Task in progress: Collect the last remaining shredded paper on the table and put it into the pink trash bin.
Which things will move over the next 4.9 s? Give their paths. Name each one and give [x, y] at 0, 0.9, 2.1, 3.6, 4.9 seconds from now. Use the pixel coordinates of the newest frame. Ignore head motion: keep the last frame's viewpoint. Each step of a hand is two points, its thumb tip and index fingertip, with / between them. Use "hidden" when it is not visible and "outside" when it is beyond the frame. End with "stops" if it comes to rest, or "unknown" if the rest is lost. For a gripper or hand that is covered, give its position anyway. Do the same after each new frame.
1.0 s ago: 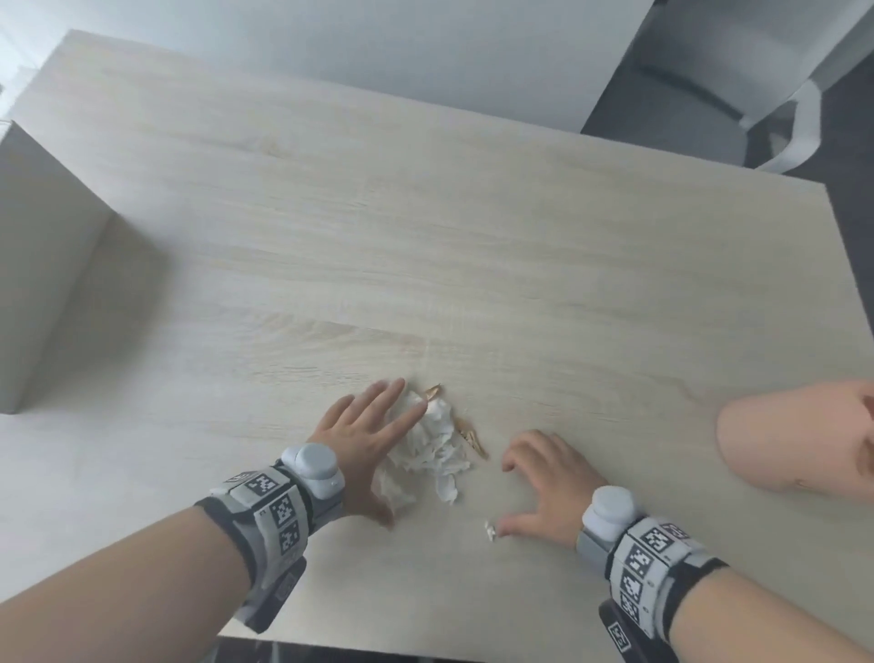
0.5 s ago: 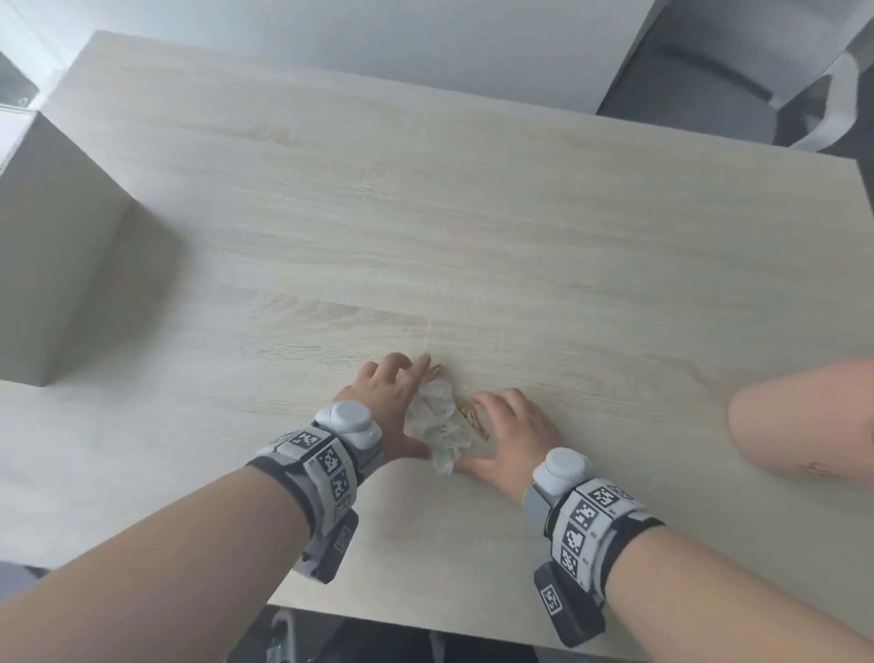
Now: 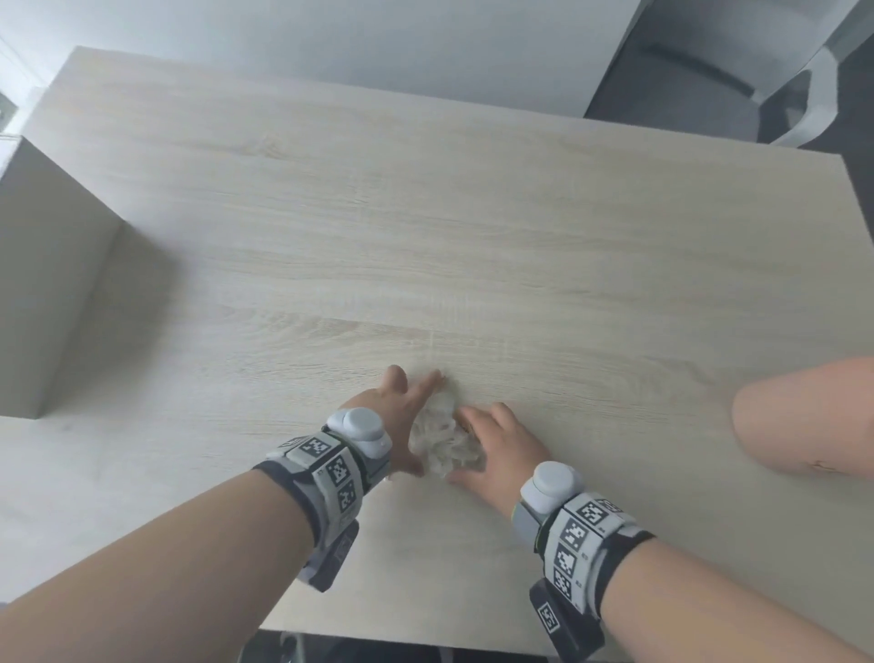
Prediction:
bunch of shredded white paper: [442, 437] [437, 418] [340, 439] [602, 455] outside
left hand: [423, 477]/[436, 373] [459, 387]/[454, 422] [341, 412]/[350, 415] [606, 369]/[610, 411] outside
right hand: [446, 474]/[457, 410] [428, 427]/[441, 420] [408, 454]/[407, 454] [600, 431]/[613, 436] outside

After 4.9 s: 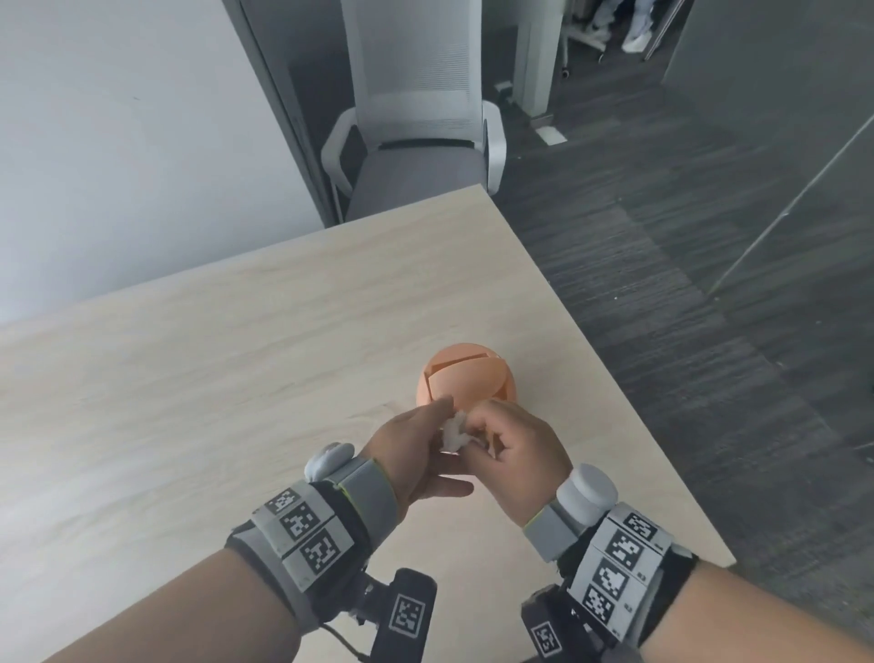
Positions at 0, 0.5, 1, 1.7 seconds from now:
left hand: [448, 398]/[470, 420] [413, 413]/[431, 393] [439, 429]/[447, 354] [447, 431]/[451, 352]
right hand: [461, 442]/[464, 442] [461, 427]/[478, 436] [480, 451]/[476, 435] [446, 383]/[428, 405]

